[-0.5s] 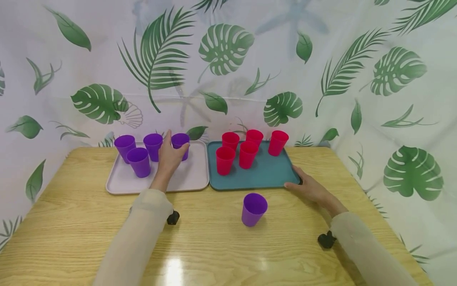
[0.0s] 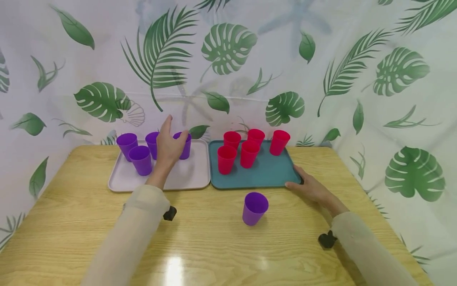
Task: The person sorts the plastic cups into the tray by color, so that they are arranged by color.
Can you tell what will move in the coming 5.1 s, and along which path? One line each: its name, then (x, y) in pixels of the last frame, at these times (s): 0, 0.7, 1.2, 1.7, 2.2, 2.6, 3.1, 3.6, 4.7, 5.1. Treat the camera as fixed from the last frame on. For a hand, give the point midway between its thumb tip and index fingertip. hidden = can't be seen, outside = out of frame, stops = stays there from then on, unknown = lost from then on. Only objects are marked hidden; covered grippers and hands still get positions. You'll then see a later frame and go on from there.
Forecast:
purple plastic cup: (255, 208) (255, 208) (255, 208) (255, 208) (256, 209) (258, 210) (254, 209) (241, 200) (188, 171) (169, 160)
left hand: (190, 125) (221, 144) (240, 169) (255, 188) (264, 195) (265, 197) (262, 196) (249, 186) (199, 160) (181, 150)

